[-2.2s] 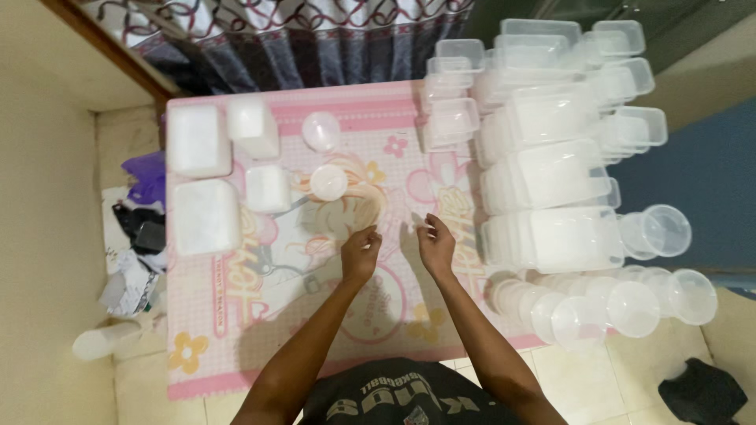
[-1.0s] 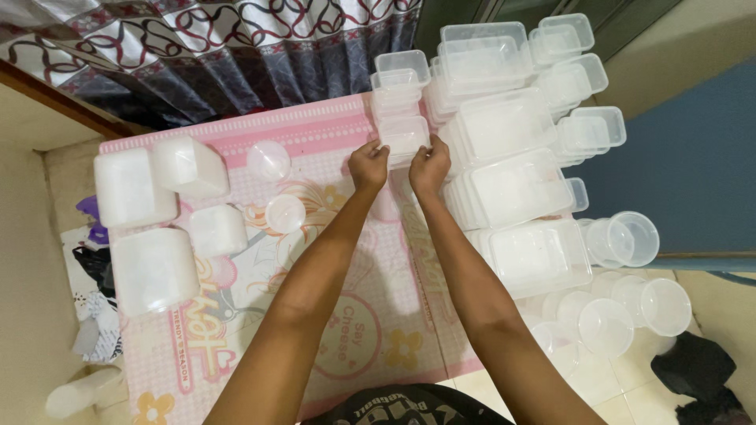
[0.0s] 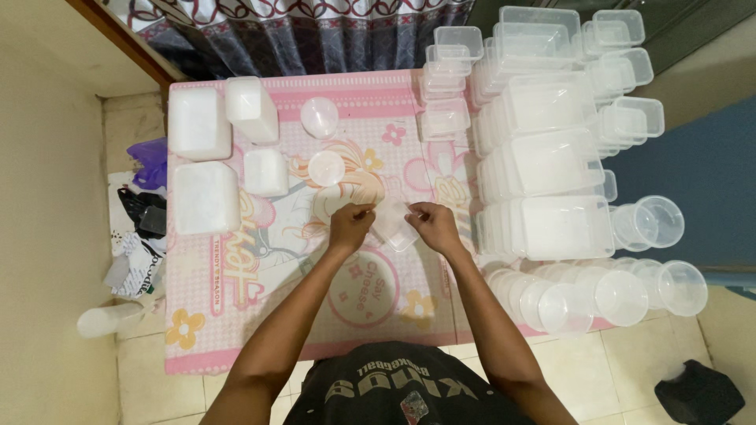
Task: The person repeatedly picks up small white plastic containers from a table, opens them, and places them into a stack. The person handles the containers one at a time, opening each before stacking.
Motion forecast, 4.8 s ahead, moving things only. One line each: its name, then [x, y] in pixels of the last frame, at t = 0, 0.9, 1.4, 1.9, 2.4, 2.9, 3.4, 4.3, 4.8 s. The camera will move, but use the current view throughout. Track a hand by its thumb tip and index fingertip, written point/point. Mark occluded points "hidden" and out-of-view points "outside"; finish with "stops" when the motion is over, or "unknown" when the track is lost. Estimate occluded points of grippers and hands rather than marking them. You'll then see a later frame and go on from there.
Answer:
small clear rectangular plastic container: [393, 227] [376, 234] [372, 240] [371, 243] [371, 224] [367, 232] [363, 241] [351, 258] [351, 259]
small clear rectangular lid: [393, 223] [378, 232] [381, 239] [381, 243] [384, 224] [386, 232] [397, 243] [396, 256] hidden
left hand: [373, 212]/[371, 204] [368, 220]/[364, 206] [368, 231]/[363, 216] [361, 228]/[358, 215] [367, 233]/[352, 211] [368, 238]/[363, 226] [360, 253]/[343, 235] [343, 261]/[344, 254] [342, 265]/[339, 258]
right hand: [409, 217]/[413, 208] [395, 232]/[390, 231] [384, 220]/[379, 211] [393, 218]/[383, 209] [382, 239]/[386, 214] [387, 245]/[384, 220] [407, 240]/[402, 235] [397, 256]/[415, 252] [368, 262]/[370, 245]

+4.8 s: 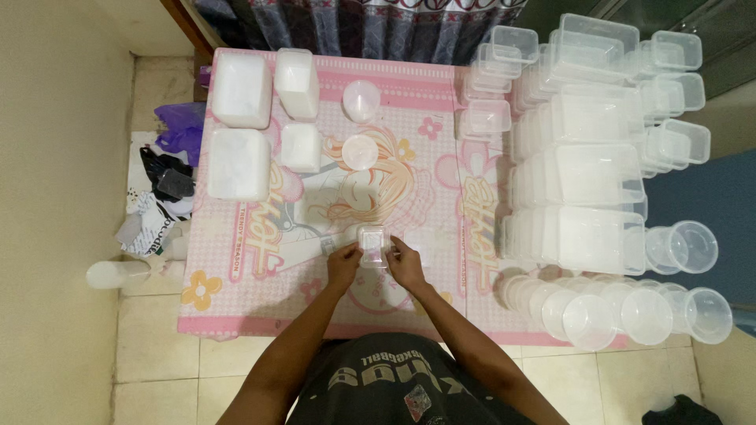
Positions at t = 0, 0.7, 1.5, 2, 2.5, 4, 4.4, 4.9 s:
small clear rectangular plastic container: [372, 246] [359, 217] [288, 68] [293, 78] [291, 70] stops
small clear rectangular lid: hidden hidden hidden hidden hidden [409, 241] [358, 204] [300, 147]
left hand: [362, 250]/[359, 243] [343, 219]/[342, 214] [265, 71]/[264, 60] [271, 73]/[271, 66] [272, 80]/[265, 69] [397, 248]/[394, 238] [344, 214]/[339, 201] [293, 162]/[286, 150]
right hand: [389, 251]/[393, 235] [377, 218]/[378, 205] [309, 72]/[311, 55] [309, 77]/[312, 61] [307, 87]/[315, 72] [424, 243]/[428, 234] [373, 208]/[378, 194] [319, 158]/[323, 144]

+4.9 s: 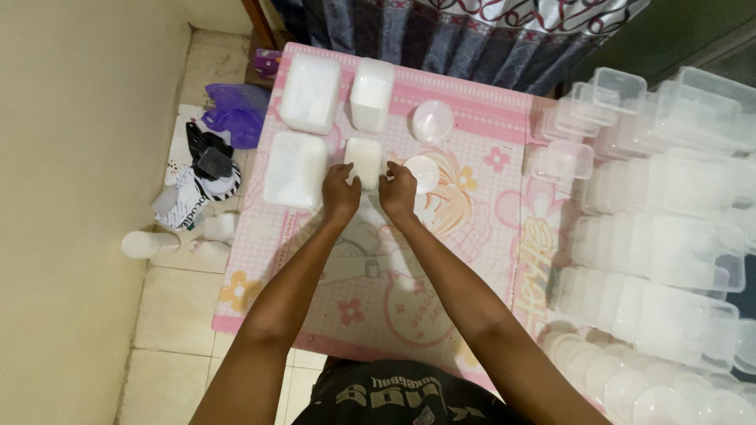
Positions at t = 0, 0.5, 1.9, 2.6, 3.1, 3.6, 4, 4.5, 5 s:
small clear rectangular plastic container: [563, 161] [563, 161] [563, 161] [563, 161] [567, 154] [565, 167] [506, 237] [472, 263] [466, 262]
small clear rectangular lid: [569, 158] [569, 158] [569, 158] [569, 158] [570, 149] [568, 162] [509, 233] [474, 258] [467, 260]
left hand: [357, 178]/[352, 163] [356, 168]/[350, 157] [433, 249]/[431, 234] [533, 204]/[532, 185] [549, 161]/[541, 147] [542, 173]/[535, 162] [484, 240]/[479, 229] [454, 244]/[453, 236] [452, 255]/[447, 244]
right hand: [383, 177]/[389, 163] [379, 166]/[385, 154] [477, 248]/[494, 232] [568, 201]/[590, 189] [586, 167]/[602, 155] [578, 185]/[594, 175] [521, 255]/[535, 243] [490, 253]/[493, 240] [481, 265]/[482, 264]

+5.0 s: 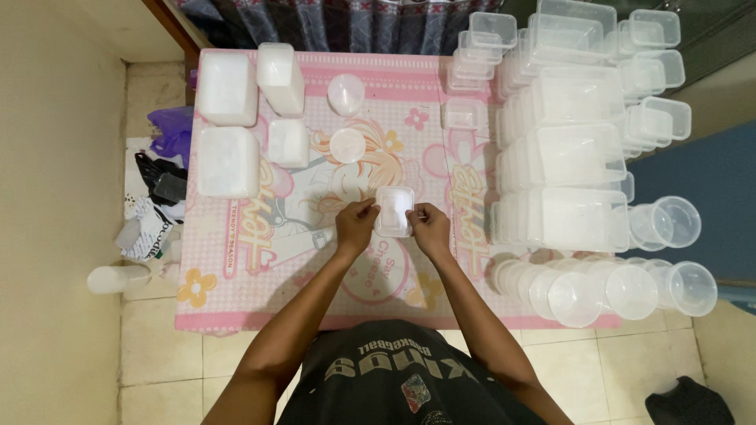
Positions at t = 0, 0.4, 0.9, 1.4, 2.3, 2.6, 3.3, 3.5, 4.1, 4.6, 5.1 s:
small clear rectangular plastic container: [395, 213] [390, 213] [389, 216] [386, 216] [384, 192] [384, 195] [375, 199] [370, 204] [366, 226] stops
small clear rectangular lid: [395, 210] [399, 213] [399, 216] [397, 216] [397, 192] [400, 198] [408, 201] [413, 203] [408, 222] [410, 228] hidden
left hand: [378, 207]/[373, 200] [376, 199]/[367, 188] [384, 205]/[380, 191] [380, 203]/[377, 189] [383, 205]/[372, 183] [376, 202]/[371, 184] [381, 211]/[355, 189] [368, 219]/[352, 201] [357, 230]/[357, 223] [355, 228]/[355, 222] [353, 234]/[348, 218]
right hand: [409, 212]/[411, 212] [411, 214]/[405, 214] [404, 197]/[399, 189] [400, 193]/[392, 186] [397, 207]/[398, 189] [405, 208]/[397, 190] [417, 200]/[410, 196] [419, 206]/[416, 203] [419, 226]/[420, 224] [417, 223]/[430, 217] [378, 235]/[381, 211]

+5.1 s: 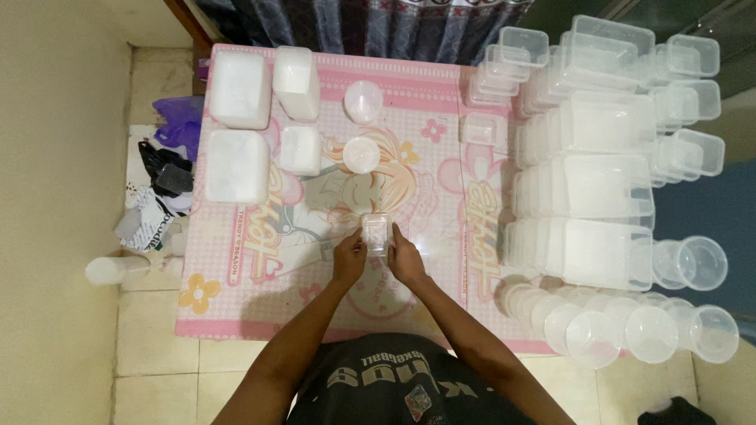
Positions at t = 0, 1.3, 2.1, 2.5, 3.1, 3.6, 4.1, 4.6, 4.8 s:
small clear rectangular plastic container: [377, 234] [300, 93] [294, 66] stops
small clear rectangular lid: hidden hidden hidden hidden hidden [426, 247] [425, 237] [390, 227] [372, 215]
left hand: [366, 243]/[361, 227] [277, 89]/[273, 78] [270, 70]/[271, 61] [265, 74]/[259, 56] [370, 216]/[369, 205] [417, 245]/[415, 233] [410, 235]/[410, 226] [372, 226]/[371, 217] [354, 219]/[353, 211]
right hand: [392, 247]/[396, 222] [317, 90]/[320, 65] [306, 77]/[311, 53] [304, 79]/[312, 55] [418, 211]/[424, 197] [438, 250]/[446, 234] [438, 236]/[445, 227] [405, 223]/[410, 214] [388, 213]/[392, 204]

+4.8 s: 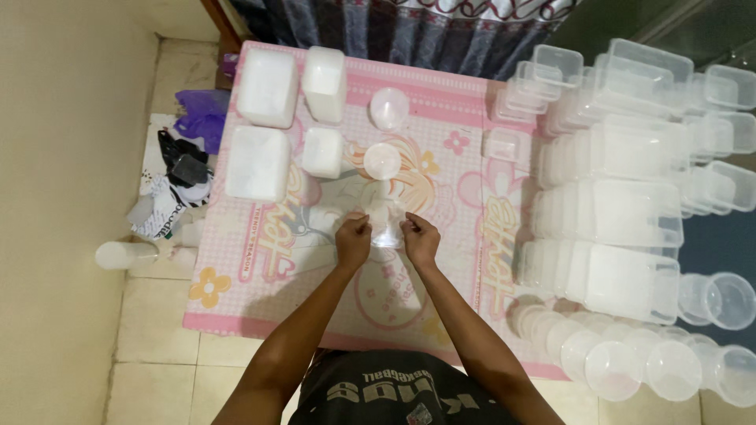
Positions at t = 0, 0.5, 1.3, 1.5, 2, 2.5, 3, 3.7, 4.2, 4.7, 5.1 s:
small clear rectangular lid: [386, 223] [344, 191] [325, 149] stops
small clear lidded plastic container: [503, 145] [503, 145] [503, 145] [503, 145] [503, 145] [503, 145] [503, 145] [505, 142] [494, 157] [458, 223] [446, 237]
left hand: [368, 226]/[367, 217] [322, 184]/[322, 176] [304, 149]/[307, 142] [303, 149]/[305, 140] [322, 206]/[316, 192] [385, 258]/[383, 242] [427, 243]/[425, 229] [491, 147]/[482, 139] [482, 157]/[478, 150] [443, 229]/[436, 220] [427, 238]/[423, 230]
right hand: [403, 222]/[407, 213] [359, 178]/[364, 170] [339, 146]/[345, 139] [337, 145]/[344, 138] [381, 198]/[388, 187] [433, 262]/[442, 249] [475, 242]/[488, 230] [524, 153]/[539, 145] [522, 159]/[526, 157] [487, 227]/[490, 224] [471, 238]/[482, 227]

